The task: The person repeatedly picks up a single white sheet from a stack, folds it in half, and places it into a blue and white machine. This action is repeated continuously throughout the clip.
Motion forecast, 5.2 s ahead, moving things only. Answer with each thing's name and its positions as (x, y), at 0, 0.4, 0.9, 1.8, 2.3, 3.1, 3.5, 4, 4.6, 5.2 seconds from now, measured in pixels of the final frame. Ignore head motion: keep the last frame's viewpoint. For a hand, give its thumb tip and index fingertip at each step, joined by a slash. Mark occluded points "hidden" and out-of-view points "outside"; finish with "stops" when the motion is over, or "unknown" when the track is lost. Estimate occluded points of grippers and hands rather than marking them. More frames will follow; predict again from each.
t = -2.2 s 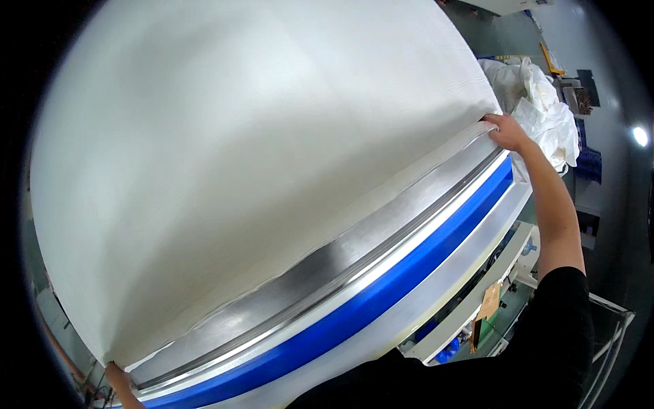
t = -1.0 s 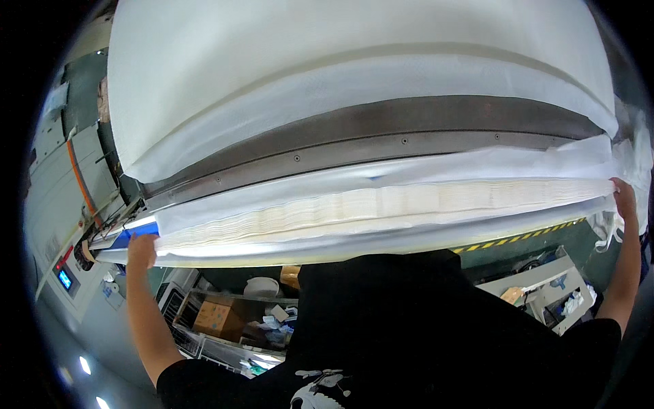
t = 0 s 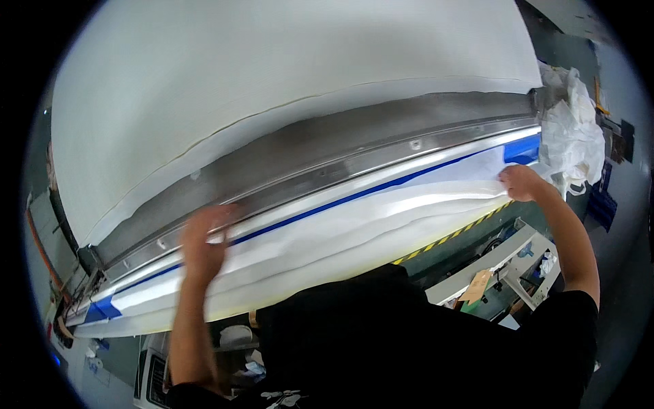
folded white sheet bundle: (332, 227) (293, 241) (191, 277) (191, 277) (191, 277) hidden hidden hidden hidden hidden
folded white sheet bundle: hidden hidden hidden hidden (183, 143) (190, 145) (196, 148) (236, 146) (333, 130) (293, 138)
left hand: (227, 227)/(229, 211) (377, 197)/(379, 182) (151, 226)/(135, 220) (155, 233)/(136, 222) (100, 226)/(85, 218) (102, 226)/(87, 218) (105, 231)/(95, 223) (105, 244)/(99, 220) (93, 240)/(92, 237) (85, 254)/(87, 241)
right hand: (510, 189)/(505, 183) (465, 192)/(459, 177) (355, 167)/(358, 158) (89, 201)/(91, 194) (87, 198)/(89, 189) (88, 196)/(91, 188) (86, 203)/(90, 194) (289, 119)/(297, 104) (523, 95)/(522, 93) (556, 111)/(548, 97)

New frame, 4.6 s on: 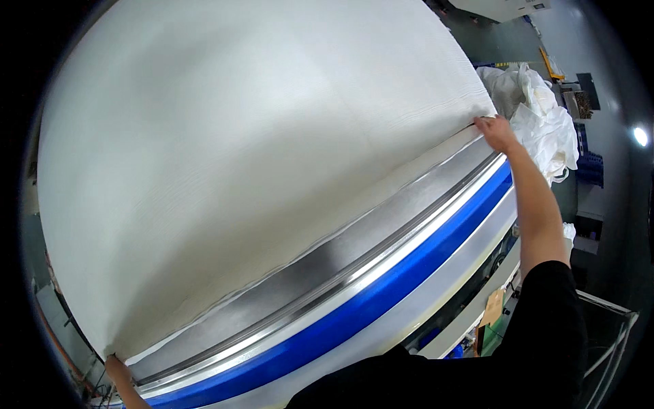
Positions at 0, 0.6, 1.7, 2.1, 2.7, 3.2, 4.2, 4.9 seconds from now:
folded white sheet bundle: (307, 227) (270, 259) (288, 358) (327, 334) (272, 365) stops
left hand: (115, 360)/(114, 357) (114, 376)/(112, 364) (155, 408)/outside (260, 345)/(259, 334) (232, 331)/(226, 319) (164, 353)/(148, 349) (121, 357)/(104, 353) (121, 350)/(108, 344)
right hand: (475, 126)/(473, 123) (511, 124)/(501, 113) (516, 184)/(513, 182) (484, 236)/(477, 227) (422, 234)/(422, 224) (164, 348)/(165, 340) (103, 330)/(103, 323) (102, 328)/(103, 320)

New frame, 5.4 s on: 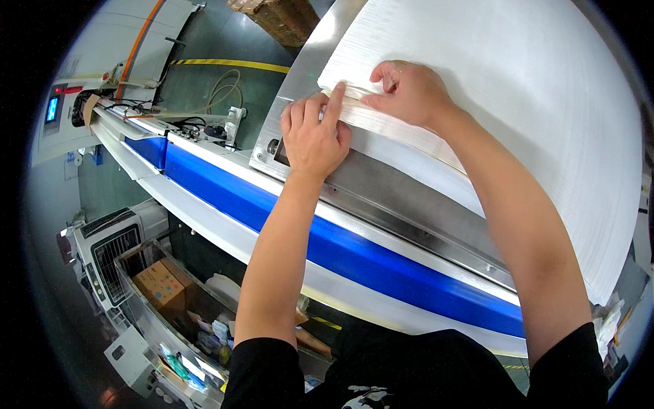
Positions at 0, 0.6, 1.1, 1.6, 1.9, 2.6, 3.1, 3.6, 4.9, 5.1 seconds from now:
folded white sheet bundle: (445, 162) (480, 205) (529, 240) (512, 246) (533, 252) (448, 310) (402, 297) (446, 297) (281, 224) (281, 224)
left hand: (339, 122)/(345, 89) (298, 142)/(313, 112) (271, 97)/(272, 94) (236, 105)/(241, 99) (259, 99)/(269, 86) (236, 221)/(235, 220) (276, 176)/(277, 158) (524, 330)/(530, 325) (408, 198)/(388, 166) (403, 192)/(386, 163)
right hand: (373, 92)/(380, 84) (519, 228)/(527, 219) (594, 290)/(590, 291) (590, 310)/(594, 301) (601, 323)/(604, 314) (561, 355)/(561, 351) (557, 350)/(558, 350) (536, 346)/(539, 337) (368, 79)/(372, 77) (370, 75)/(376, 72)

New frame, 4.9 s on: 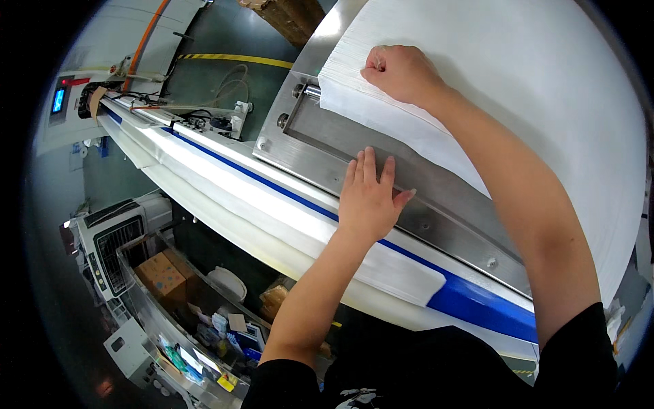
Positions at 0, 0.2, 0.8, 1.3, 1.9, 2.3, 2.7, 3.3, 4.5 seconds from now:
folded white sheet bundle: hidden hidden (438, 142) (464, 174) (499, 212) (502, 234) (498, 241) (531, 253) (415, 293)
left hand: (409, 190)/(389, 158) (403, 183)/(387, 154) (344, 104)/(350, 76) (334, 117)/(340, 99) (297, 87)/(306, 84) (247, 84)/(250, 78) (239, 95)/(245, 84) (245, 77)/(258, 70) (242, 149)/(238, 145)
right hand: (369, 72)/(374, 70) (372, 68)/(378, 65) (375, 63)/(381, 61) (383, 120)/(389, 106) (586, 275)/(584, 274) (597, 289)/(592, 290) (593, 310)/(597, 299) (606, 329)/(610, 319) (560, 358)/(560, 356)

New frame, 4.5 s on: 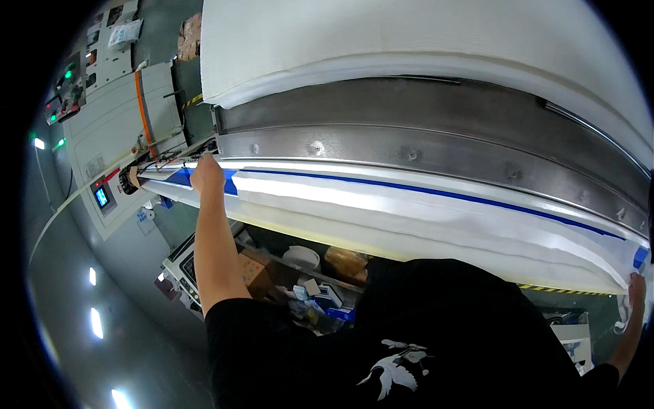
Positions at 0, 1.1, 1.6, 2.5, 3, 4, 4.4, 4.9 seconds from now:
folded white sheet bundle: hidden hidden hidden hidden hidden hidden (316, 70) (347, 77)
left hand: (214, 163)/(213, 161) (448, 143)/(448, 135) (448, 168)/(448, 162) (469, 194)/(472, 182) (372, 154)/(375, 131) (276, 119)/(264, 108) (240, 96)/(226, 85) (243, 115)/(236, 103)
right hand: (635, 279)/(634, 276) (584, 228)/(590, 217) unknown

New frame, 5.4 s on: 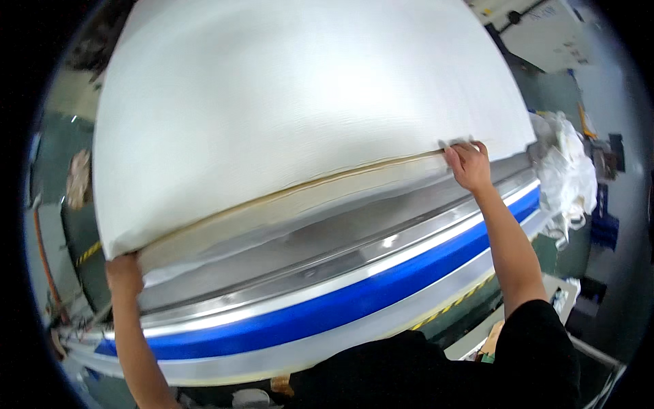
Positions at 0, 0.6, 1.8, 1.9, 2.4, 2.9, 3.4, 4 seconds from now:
folded white sheet bundle: (312, 202) (377, 197) (369, 302) (364, 306) (356, 301) (355, 303) (258, 329) (258, 329)
left hand: (130, 274)/(130, 258) (111, 285)/(111, 283) (166, 367)/(166, 366) (169, 364)/(168, 364) (172, 299)/(168, 291) (423, 257)/(428, 247) (193, 269)/(184, 258) (191, 267)/(176, 256)
right hand: (447, 148)/(447, 153) (518, 147)/(515, 141) (543, 213)/(538, 209) (542, 213)/(539, 210) (530, 226)/(529, 225) (489, 243)/(487, 229) (441, 232)/(442, 223) (135, 238)/(141, 232)

